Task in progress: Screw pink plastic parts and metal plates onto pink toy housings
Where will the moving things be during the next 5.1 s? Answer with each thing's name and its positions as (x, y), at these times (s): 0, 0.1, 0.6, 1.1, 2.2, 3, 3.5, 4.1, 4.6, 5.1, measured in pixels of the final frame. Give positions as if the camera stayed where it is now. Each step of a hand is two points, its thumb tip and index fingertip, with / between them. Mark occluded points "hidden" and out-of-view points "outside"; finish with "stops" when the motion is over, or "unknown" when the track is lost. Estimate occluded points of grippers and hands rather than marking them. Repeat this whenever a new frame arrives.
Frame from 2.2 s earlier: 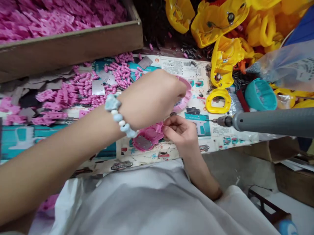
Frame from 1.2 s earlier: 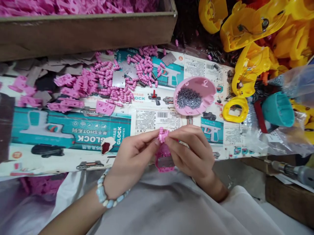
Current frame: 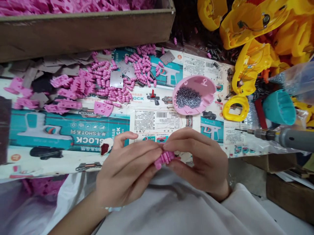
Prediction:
small ribbed pink part: (164, 159) (165, 159) (161, 165) (176, 137) (168, 134) (171, 154) (169, 163) (175, 136) (200, 132) (200, 132)
right hand: (167, 162)/(166, 150) (166, 162)/(165, 154) (169, 171)/(165, 159) (186, 142)/(187, 138) (177, 145)/(177, 141) (182, 160)/(181, 151) (186, 160)/(181, 157) (188, 138)/(188, 138) unknown

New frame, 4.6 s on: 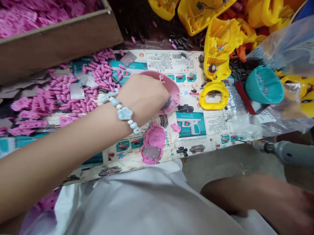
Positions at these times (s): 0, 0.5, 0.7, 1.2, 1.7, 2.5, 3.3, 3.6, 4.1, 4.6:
pink toy housing with metal plate: (154, 144) (154, 144) (154, 144) (154, 144) (154, 144) (156, 146) (149, 146) stops
small ribbed pink part: (176, 127) (176, 127) (174, 128) (152, 145) (149, 143) (158, 128) (131, 152) (125, 167) (136, 155) (154, 127)
left hand: (150, 99)/(151, 105) (151, 95)/(155, 94) (147, 119)/(151, 113) (143, 150)/(148, 149) (138, 146)/(146, 153) (148, 143)/(149, 144) (126, 154)/(129, 152) (118, 164)/(120, 164) (116, 170)/(121, 153) (154, 96)/(155, 107)

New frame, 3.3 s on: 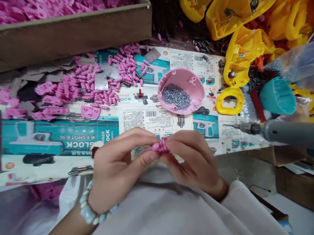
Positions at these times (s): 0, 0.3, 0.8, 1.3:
small ribbed pink part: (159, 147) (157, 162) (165, 150) (172, 125)
left hand: (155, 148)/(161, 147) (149, 158)/(156, 158) (154, 163)/(160, 146) (179, 95)/(177, 105)

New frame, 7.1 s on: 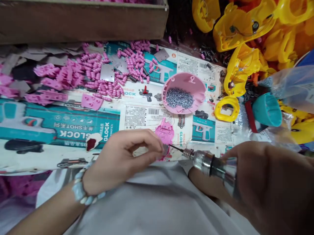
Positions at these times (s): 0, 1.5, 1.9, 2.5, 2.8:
pink toy housing with metal plate: (164, 138) (163, 135) (162, 133) (159, 146) (156, 155)
small ribbed pink part: hidden hidden hidden (162, 160) (149, 172)
gray electric screwdriver: hidden (247, 146) (274, 172) outside outside
left hand: (159, 152)/(160, 157) (166, 160)/(169, 155) (168, 154)/(170, 152) (163, 153)/(161, 161) (149, 169)/(153, 169)

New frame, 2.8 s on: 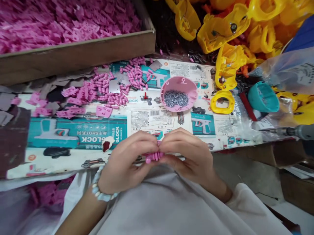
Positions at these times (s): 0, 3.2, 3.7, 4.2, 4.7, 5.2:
pink toy housing with metal plate: (158, 144) outside outside hidden hidden hidden
stack of pink toy housing shells: hidden hidden hidden hidden (119, 121) (123, 131)
left hand: (155, 157)/(157, 154) outside outside outside/(1, 130) (151, 145)/(153, 133) (116, 130)/(126, 113)

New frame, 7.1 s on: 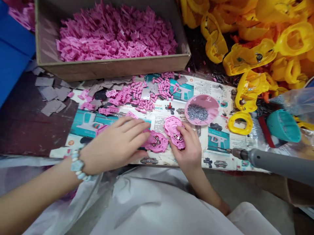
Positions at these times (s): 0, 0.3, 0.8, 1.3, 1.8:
pink toy housing shell: (156, 142) (158, 142) (147, 136) (141, 135) (135, 134)
pink toy housing shell: hidden hidden (112, 142) (112, 142) (115, 135)
stack of pink toy housing shells: (104, 132) (104, 132) (90, 140) (77, 147) (88, 127)
left hand: (146, 148)/(146, 135) (155, 141)/(158, 137) unknown
right hand: (172, 139)/(177, 128) (171, 145)/(178, 130) (160, 154)/(145, 141) (144, 154)/(134, 136) (157, 146)/(159, 129)

